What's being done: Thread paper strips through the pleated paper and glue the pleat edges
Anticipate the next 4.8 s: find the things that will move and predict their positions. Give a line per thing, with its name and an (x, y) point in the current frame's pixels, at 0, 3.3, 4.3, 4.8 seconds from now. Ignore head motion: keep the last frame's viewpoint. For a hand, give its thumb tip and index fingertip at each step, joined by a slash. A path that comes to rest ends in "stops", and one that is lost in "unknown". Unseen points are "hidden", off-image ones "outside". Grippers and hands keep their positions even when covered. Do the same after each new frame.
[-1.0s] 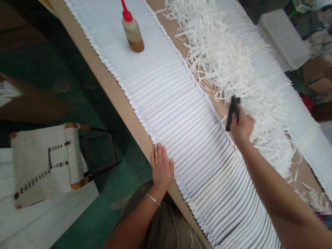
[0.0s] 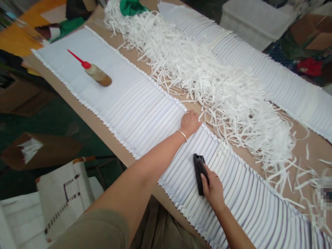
dark gray folded cloth: (201, 173) (70, 138) (127, 95) (96, 89)
left hand: (200, 122)/(196, 119) (106, 139)/(108, 130) (119, 143)/(124, 137) (119, 125)/(108, 116)
right hand: (203, 176)/(204, 165) (107, 149)/(107, 142) (151, 104)/(150, 98) (129, 102)/(127, 97)

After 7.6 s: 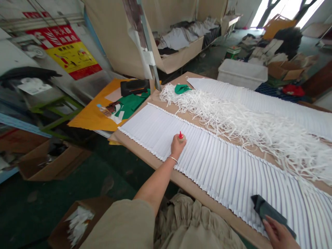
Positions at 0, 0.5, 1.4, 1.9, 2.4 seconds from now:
glue bottle with red nozzle: (181, 138) (195, 163) (217, 153) (220, 140) (231, 142)
left hand: (186, 141)/(181, 136) (196, 165)/(195, 154) (136, 149)/(138, 153) stops
right hand: (264, 224)/(264, 220) (205, 164)/(196, 165) (224, 150)/(220, 148) (216, 145)/(228, 131) (231, 144)/(240, 135)

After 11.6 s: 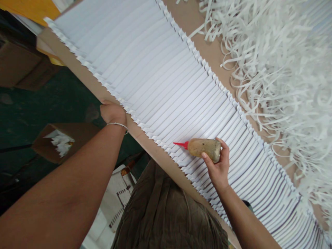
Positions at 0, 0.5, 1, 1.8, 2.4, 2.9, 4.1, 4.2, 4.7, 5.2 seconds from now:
glue bottle with red nozzle: (203, 148) (253, 131) (255, 101) (234, 121) (203, 143) (236, 132) (238, 110) (234, 114) (206, 136) (203, 146)
right hand: (202, 154)/(217, 141) (244, 139)/(272, 130) (261, 99)/(266, 99) (238, 122)/(247, 118) (202, 149)/(216, 137) (225, 139)/(254, 126) (241, 109)/(249, 106) (237, 114)/(246, 110) (206, 140)/(219, 129) (198, 160)/(217, 147)

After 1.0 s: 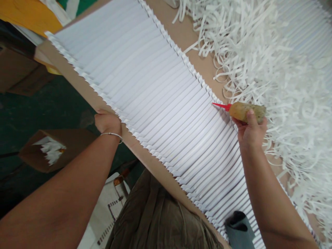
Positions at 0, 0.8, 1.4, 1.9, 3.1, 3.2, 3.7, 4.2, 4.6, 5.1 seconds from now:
glue bottle with red nozzle: (246, 113) (227, 132) (197, 154) (228, 144) (230, 122) (226, 125) (200, 146) (196, 158) (246, 112) (236, 105)
right hand: (251, 111)/(256, 111) (230, 133)/(239, 129) (196, 160)/(210, 147) (218, 151)/(245, 138) (233, 121)/(241, 118) (229, 126)/(237, 121) (200, 151)/(213, 139) (191, 172)/(209, 160) (250, 110)/(256, 110) (240, 103)/(246, 103)

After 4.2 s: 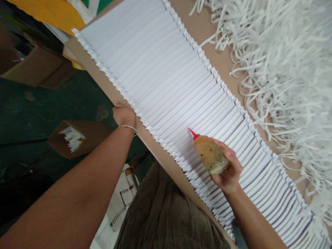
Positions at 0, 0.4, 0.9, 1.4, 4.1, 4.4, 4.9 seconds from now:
glue bottle with red nozzle: (210, 154) (266, 109) (254, 102) (237, 118) (244, 99) (231, 111) (201, 135)
left hand: (114, 103)/(122, 110) (115, 103)/(122, 110) (114, 103)/(122, 110) (115, 103)/(123, 110) (102, 89)/(108, 94) stops
right hand: (204, 168)/(224, 156) (271, 108)/(278, 107) (260, 99)/(266, 100) (241, 119)/(250, 116) (248, 95)/(258, 97) (234, 108)/(246, 108) (198, 138)/(216, 130)

